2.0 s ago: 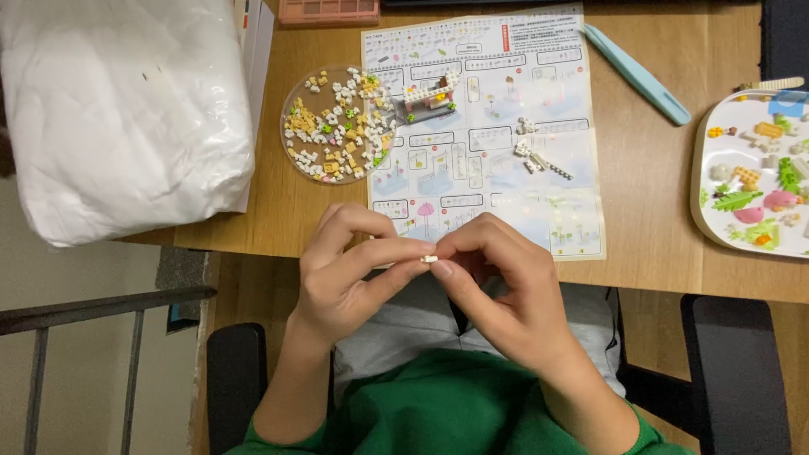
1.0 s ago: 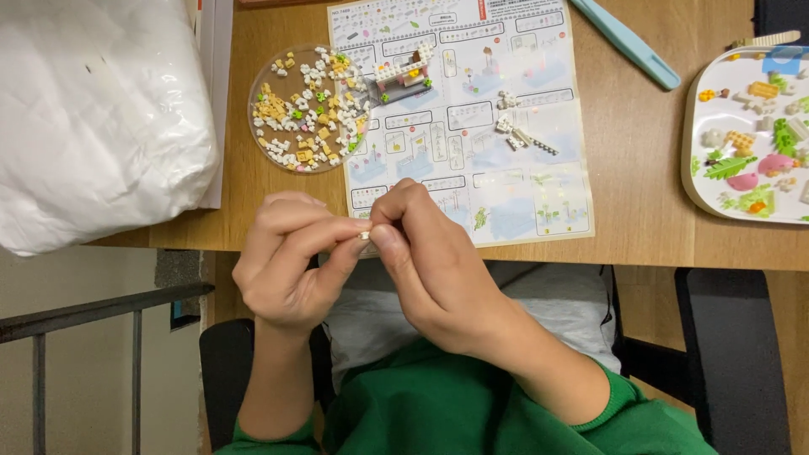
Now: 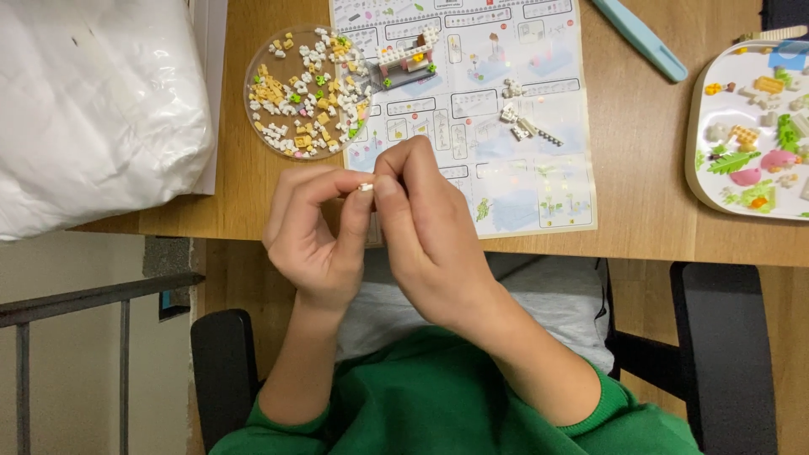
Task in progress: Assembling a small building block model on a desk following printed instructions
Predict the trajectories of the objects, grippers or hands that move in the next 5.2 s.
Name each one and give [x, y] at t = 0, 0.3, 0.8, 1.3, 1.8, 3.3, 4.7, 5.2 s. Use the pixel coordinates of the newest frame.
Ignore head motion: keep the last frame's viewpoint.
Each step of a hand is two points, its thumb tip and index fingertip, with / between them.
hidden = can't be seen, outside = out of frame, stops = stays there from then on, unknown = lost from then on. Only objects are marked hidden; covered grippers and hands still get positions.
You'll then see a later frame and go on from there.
small white brick assembly: [367, 187] [389, 175] [365, 172] [364, 146] [365, 144] [449, 187] [425, 249] [429, 187]
tiny white brick: [508, 114] [508, 114] [508, 114] [508, 114] [497, 109] [467, 199] [426, 256] hidden
left hand: [361, 188]/[363, 182] [384, 178]/[385, 175] [357, 170]/[383, 185] [349, 148]/[377, 160] [352, 150]/[370, 152] [444, 185]/[441, 179] [422, 250]/[438, 226] [422, 186]/[428, 164]
right hand: [383, 179]/[388, 194] [409, 177]/[407, 186] [562, 111]/[571, 110] [541, 105]/[533, 95] [509, 108]/[511, 103] [484, 195]/[476, 206] [437, 247]/[432, 260] [437, 202]/[421, 186]

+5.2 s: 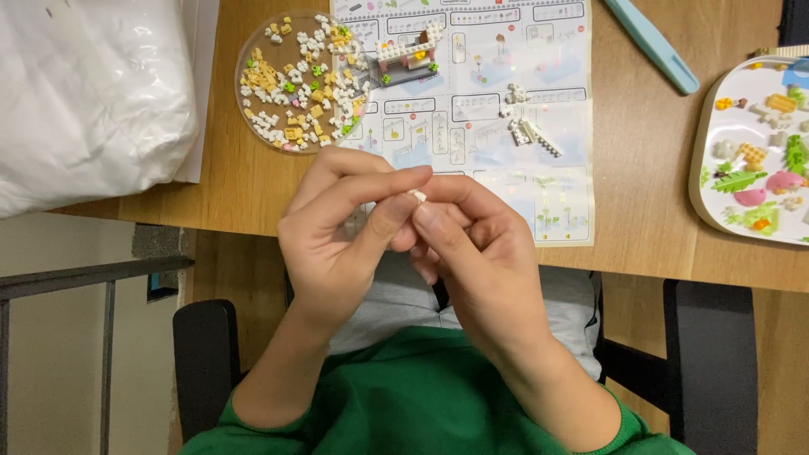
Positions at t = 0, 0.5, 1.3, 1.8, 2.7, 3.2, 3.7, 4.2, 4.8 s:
small white brick assembly: [417, 196] [419, 204] [414, 223] [387, 250] [417, 263] [447, 190] [448, 182] [454, 192] [460, 203]
left hand: [409, 195]/[417, 171] [406, 206]/[416, 181] [388, 220]/[411, 202] [357, 281]/[404, 252] [396, 299]/[401, 295] [441, 197]/[397, 163] [442, 191]/[393, 129] [445, 200]/[410, 153] [444, 209]/[420, 171]
right hand: [425, 212]/[409, 194] [425, 213]/[424, 207] [419, 224]/[415, 214] [404, 259]/[402, 257] [430, 260]/[421, 259] [462, 185]/[473, 172] [464, 185]/[463, 174] [469, 201]/[470, 185] [472, 209]/[476, 198]

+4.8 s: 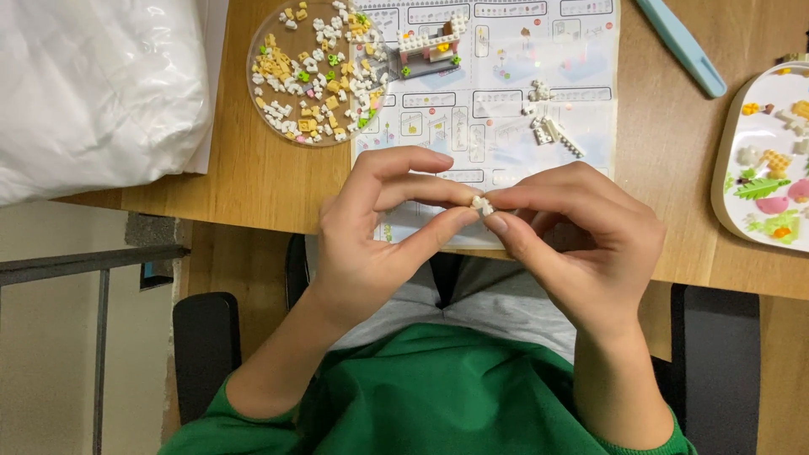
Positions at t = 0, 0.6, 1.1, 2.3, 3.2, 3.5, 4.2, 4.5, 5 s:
small white brick assembly: [482, 205] [474, 211] [432, 96] [433, 83] [427, 83] [426, 87] [432, 93] [426, 89] [465, 168]
tiny white brick: hidden hidden hidden hidden hidden hidden [541, 87] [554, 90] [496, 169]
left hand: [465, 210]/[442, 171] [463, 213]/[435, 179] [426, 101]/[398, 62] [422, 89]/[429, 65] [414, 87]/[424, 64] [412, 92]/[421, 71] [417, 97]/[427, 73] [408, 93]/[422, 71] [458, 173]/[423, 107]
right hand: [492, 211]/[497, 199] [480, 222]/[487, 204] [552, 102]/[552, 89] [577, 98]/[559, 88] [581, 96]/[569, 85] [551, 85]/[557, 76] [554, 84]/[554, 78] [565, 82]/[565, 81] [500, 172]/[510, 157]

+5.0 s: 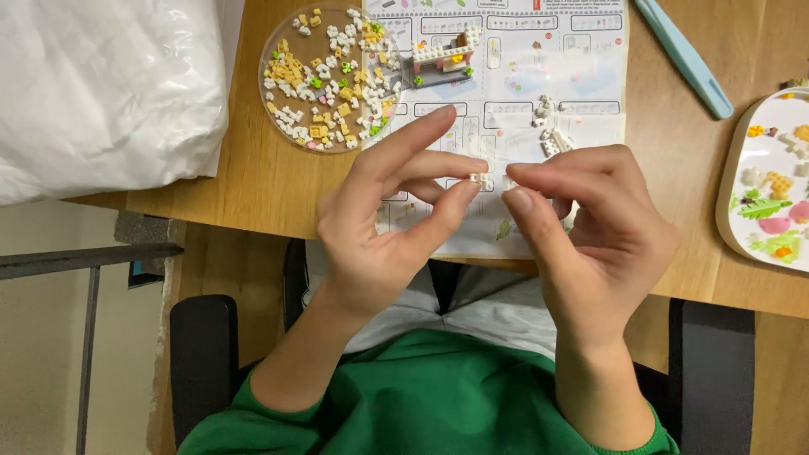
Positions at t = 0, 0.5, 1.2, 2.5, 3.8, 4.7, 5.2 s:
small white brick assembly: [482, 181] [486, 191] [481, 208] [474, 231] [475, 231] [483, 249] [482, 248]
tiny white brick: [511, 182] [498, 195] [488, 213] hidden hidden hidden hidden
left hand: [474, 185]/[443, 120] [476, 193]/[459, 154] [476, 201]/[463, 197] [465, 236]/[441, 235] [470, 238]/[455, 222] [477, 257]/[477, 241] [475, 252]/[472, 239]
right hand: [514, 185]/[524, 170] [507, 199]/[514, 187] [501, 212]/[505, 199] [480, 247]/[497, 228] [487, 237]/[494, 226] [484, 252]/[498, 240] [484, 252]/[498, 236]

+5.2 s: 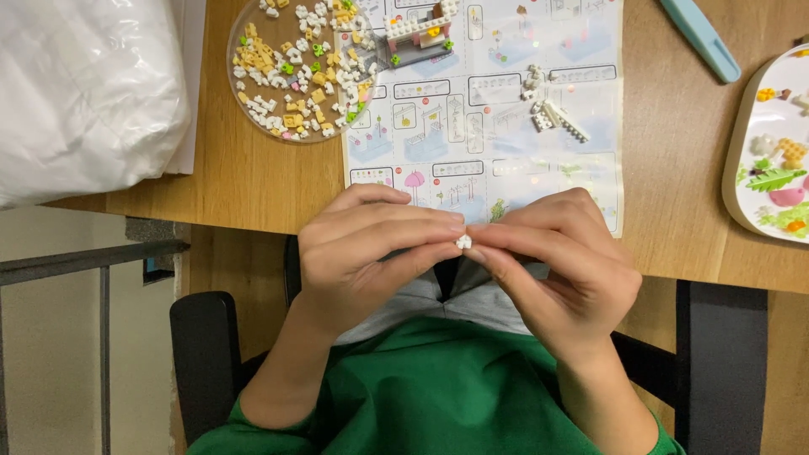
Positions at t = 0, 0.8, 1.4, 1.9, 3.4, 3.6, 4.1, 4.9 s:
small white brick assembly: [464, 241] [465, 240] [465, 239] [465, 238] [466, 239] [465, 240] [466, 229] [468, 224]
left hand: [457, 246]/[453, 232] [450, 245]/[456, 229] [450, 242]/[456, 230] [454, 242]/[456, 232] [459, 231]/[452, 230] [455, 225]/[451, 231] stops
right hand: [467, 245]/[481, 228] [470, 242]/[480, 228] [470, 240]/[479, 229] [472, 239]/[481, 228] [470, 246]/[482, 235] [467, 242]/[479, 235] [472, 233]/[480, 224] [466, 231]/[478, 208]

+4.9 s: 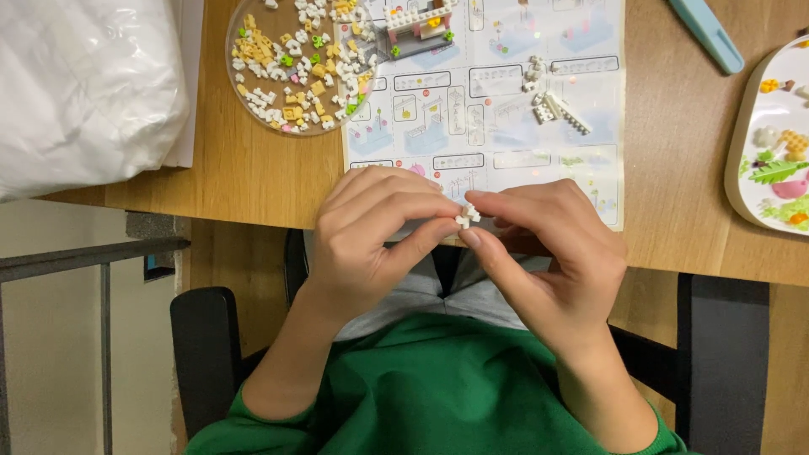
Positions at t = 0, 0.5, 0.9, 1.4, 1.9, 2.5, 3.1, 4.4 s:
small white brick assembly: [468, 216] [465, 215] [468, 220] [468, 222] [464, 219] [475, 217] [485, 219] [587, 16]
left hand: [456, 216]/[452, 212] [453, 214]/[449, 213] [454, 216]/[450, 215] [458, 219]/[453, 217] [453, 213]/[451, 218] [467, 215]/[462, 204] [476, 215]/[474, 208] [388, 74]/[380, 50]
right hand: [466, 224]/[478, 200] [462, 226]/[474, 199] [461, 229]/[473, 206] [463, 230]/[478, 207] [461, 226]/[477, 203] [481, 220]/[491, 205] [489, 221]/[504, 208] [592, 24]/[619, 9]

